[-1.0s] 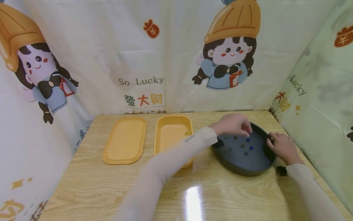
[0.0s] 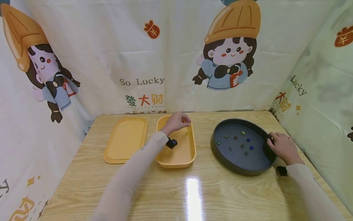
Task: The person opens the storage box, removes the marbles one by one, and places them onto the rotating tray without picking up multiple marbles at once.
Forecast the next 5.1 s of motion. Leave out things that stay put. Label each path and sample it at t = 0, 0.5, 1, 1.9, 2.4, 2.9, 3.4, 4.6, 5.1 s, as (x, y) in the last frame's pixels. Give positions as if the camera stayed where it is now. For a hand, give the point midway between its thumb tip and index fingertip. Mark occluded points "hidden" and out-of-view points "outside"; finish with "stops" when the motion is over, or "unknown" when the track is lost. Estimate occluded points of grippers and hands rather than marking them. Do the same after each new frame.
yellow-green glass marble: (186, 133) (186, 133) hidden hidden hidden (186, 129) (205, 120) (232, 134) (232, 139)
left hand: (191, 125) (187, 131) (187, 133) (187, 135) (186, 135) (187, 128) (206, 121) (234, 135) (235, 141)

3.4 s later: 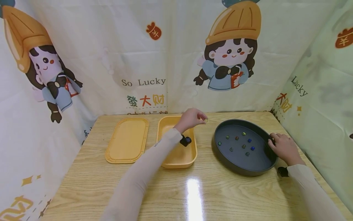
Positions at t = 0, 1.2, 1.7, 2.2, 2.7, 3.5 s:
yellow-green glass marble: (206, 121) (232, 135) (233, 140) (231, 144) stops
left hand: (207, 122) (235, 136) (236, 141) (235, 144) (234, 144) (230, 135)

